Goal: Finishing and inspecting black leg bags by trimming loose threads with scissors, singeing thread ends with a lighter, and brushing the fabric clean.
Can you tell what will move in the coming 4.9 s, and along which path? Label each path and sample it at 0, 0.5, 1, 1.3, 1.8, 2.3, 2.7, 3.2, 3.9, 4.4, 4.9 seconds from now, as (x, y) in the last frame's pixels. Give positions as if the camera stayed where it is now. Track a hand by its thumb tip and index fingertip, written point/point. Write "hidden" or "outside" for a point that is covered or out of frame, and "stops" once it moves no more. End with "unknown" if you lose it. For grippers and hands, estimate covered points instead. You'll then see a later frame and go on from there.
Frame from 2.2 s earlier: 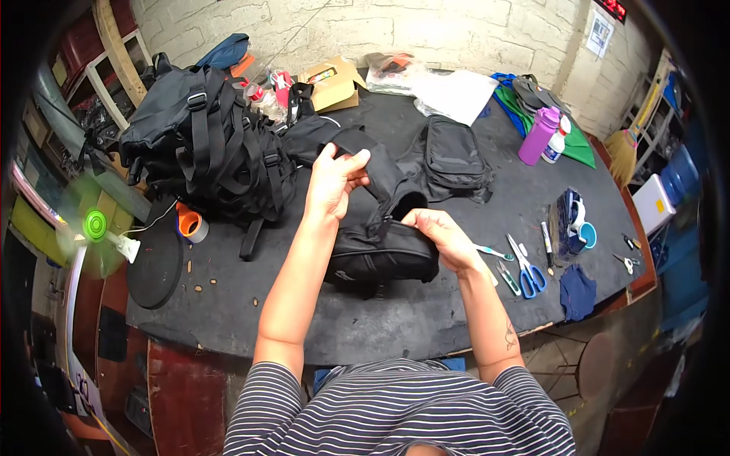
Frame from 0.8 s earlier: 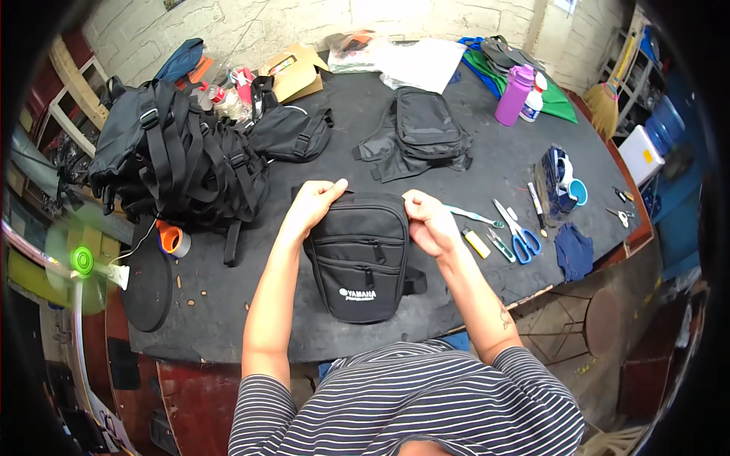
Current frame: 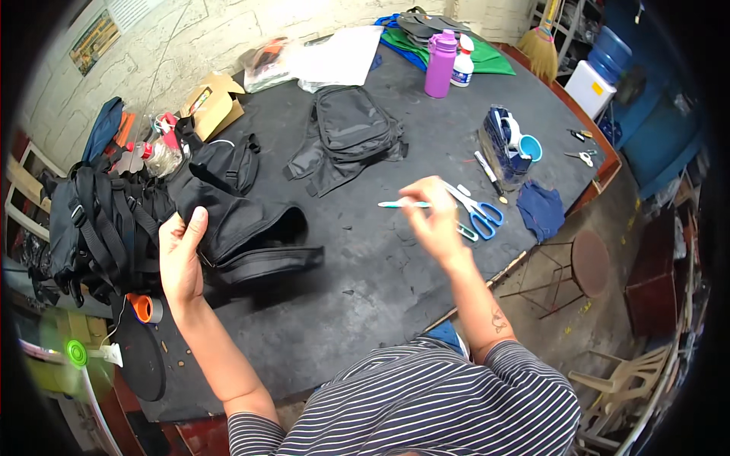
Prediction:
black Yamaha leg bag: (253, 237) (258, 229) (283, 245) (284, 260) (283, 259) (281, 262) (279, 264) (293, 260) (299, 264) (301, 270) (274, 254)
white and teal toothbrush: (405, 204) (390, 167) (337, 232) (334, 265) (320, 273) (313, 281) (329, 271) (335, 264) (342, 269) (347, 258) (351, 249)
left hand: (206, 211)/(213, 197) (234, 183)/(226, 176) (249, 202)/(263, 183) (261, 212)/(293, 197) (253, 222)/(289, 207) (252, 225)/(279, 209) (244, 223)/(271, 207) (271, 218)/(286, 207) (299, 208)/(301, 207) (309, 219)/(312, 219) (181, 201)/(256, 155)
right hand: (404, 209)/(408, 200) (421, 199)/(419, 196) (358, 246)/(355, 256) (346, 262)/(346, 272) (345, 258)/(349, 282) (339, 264)/(346, 289) (348, 271)/(350, 279) (355, 251)/(356, 271) (356, 264)/(361, 275) (357, 264)/(363, 278) (387, 251)/(387, 273)

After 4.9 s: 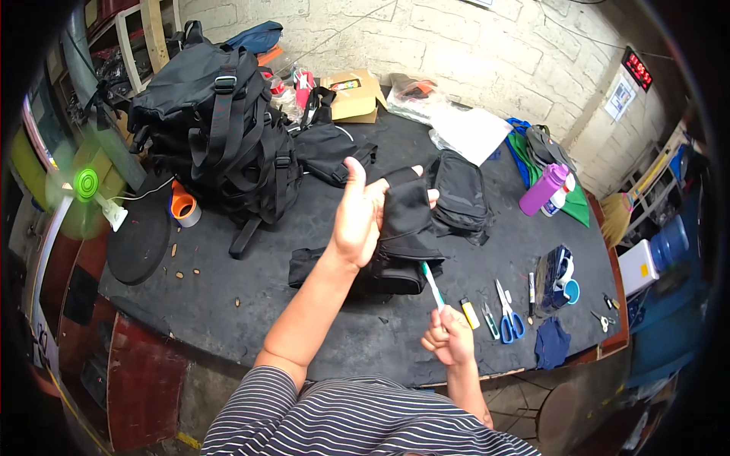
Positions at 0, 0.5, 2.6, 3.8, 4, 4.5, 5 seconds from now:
black Yamaha leg bag: (390, 253) (434, 229) (401, 266) (408, 262) (407, 264) (406, 264) (406, 285)
white and teal toothbrush: (433, 287) (469, 263) hidden hidden (420, 304) (426, 291) (427, 295)
left hand: (352, 159)/(423, 174) (351, 248)/(334, 253) (392, 236)/(411, 227) (384, 227)/(409, 224) (384, 225)/(413, 222) (400, 224)/(417, 223) (431, 236)/(438, 249)
right hand: (448, 305)/(438, 322) (475, 269)/(462, 287) (421, 300)/(411, 317) (420, 299)/(409, 311) (419, 307)/(408, 314) (425, 291)/(419, 304) (427, 307)/(424, 324)

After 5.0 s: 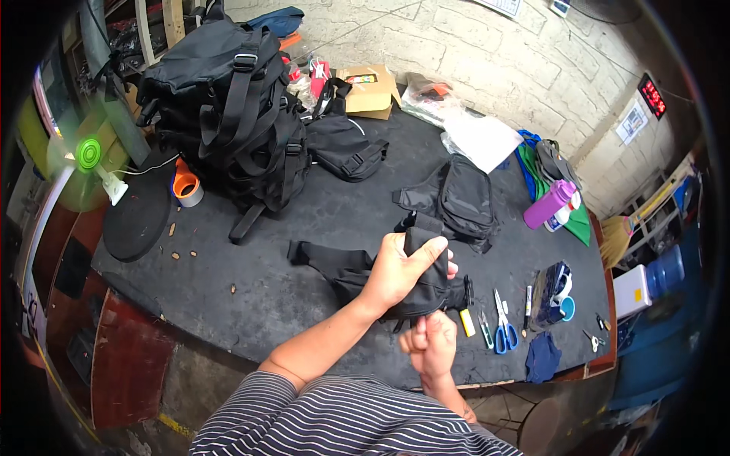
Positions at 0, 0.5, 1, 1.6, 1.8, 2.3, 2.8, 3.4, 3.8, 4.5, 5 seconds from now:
black Yamaha leg bag: (413, 287) (417, 291) (409, 290) (411, 276) (413, 288) (413, 288) (415, 267) (433, 256) (424, 235) (417, 236) (424, 208)
white and teal toothbrush: (432, 300) (432, 304) (432, 308) (440, 303) (435, 310) hidden hidden (440, 277) (481, 288) stops
left hand: (444, 240)/(448, 254) (450, 242)/(451, 260) (452, 237)/(449, 253) (440, 222)/(445, 239) (445, 233)/(446, 258) (442, 237)/(440, 265) (408, 207)/(425, 225) (423, 204)/(437, 208) (412, 143)/(449, 155) (383, 277)/(387, 276) (363, 234)/(384, 229)
right hand: (430, 311)/(425, 328) (429, 312)/(426, 329) (430, 309)/(425, 317) (438, 313)/(433, 323) (430, 313)/(429, 317) (412, 308)/(412, 323) (411, 290)/(403, 303) (431, 279)/(424, 288) (478, 305)/(487, 302) (434, 241)/(450, 226) (455, 219)/(459, 187)

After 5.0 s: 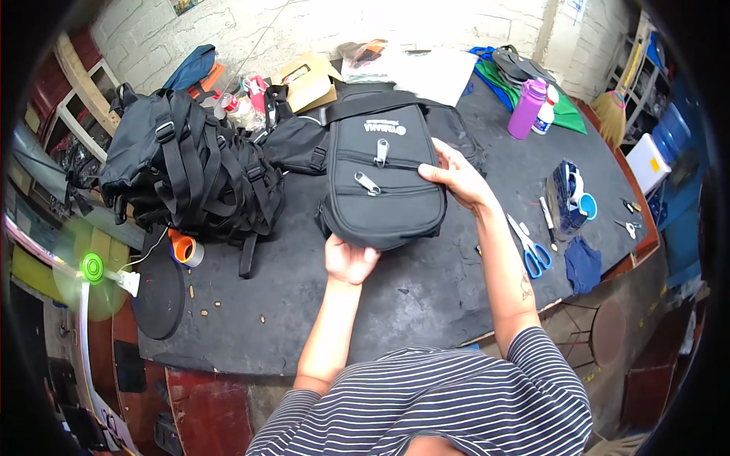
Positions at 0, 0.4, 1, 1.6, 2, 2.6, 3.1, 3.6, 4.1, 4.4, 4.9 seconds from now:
black Yamaha leg bag: (383, 173) (365, 175) (332, 175) (341, 186) (340, 188) hidden hidden hidden (365, 213) (356, 210) (339, 211)
white and teal toothbrush: (483, 226) (483, 226) (483, 226) (483, 226) (483, 226) (481, 218) (400, 258) (390, 262) (381, 233) (385, 238) (407, 240)
left hand: (338, 224)/(353, 211) (351, 187)/(372, 169) (327, 175)/(347, 154) (363, 209)/(377, 211) (338, 218)/(359, 205) unknown
right hand: (419, 170)/(411, 136) (396, 167)/(409, 120) (397, 167)/(400, 156) (334, 244)/(342, 246) (362, 246)/(379, 229) (478, 225)/(488, 220) (427, 282)/(422, 257) (432, 265)/(425, 260) (429, 234)/(424, 226) (432, 241)/(428, 236) (438, 255)/(440, 252)

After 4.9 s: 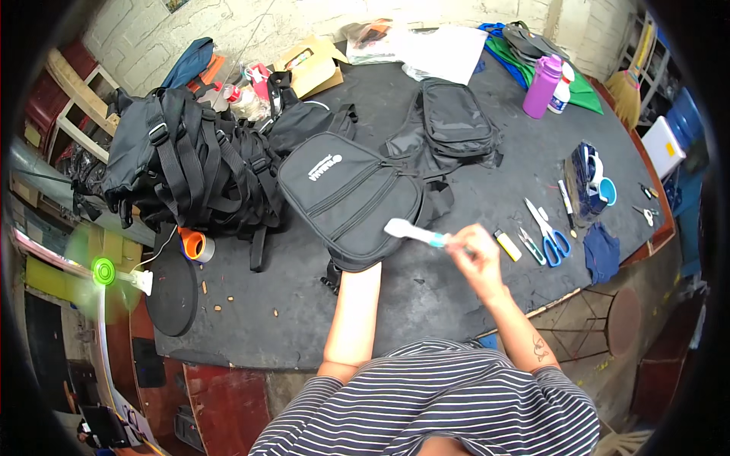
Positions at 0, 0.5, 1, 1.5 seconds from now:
black Yamaha leg bag: (351, 199) (375, 195) (404, 167) (406, 180)
white and teal toothbrush: (424, 236) (508, 225) stops
left hand: (329, 210)/(341, 190) (410, 213)/(411, 202) (344, 192)/(370, 179) (337, 177)/(359, 171)
right hand: (456, 245)/(458, 241) (454, 198)/(432, 206) (472, 174)/(445, 168) (457, 212)/(437, 204)

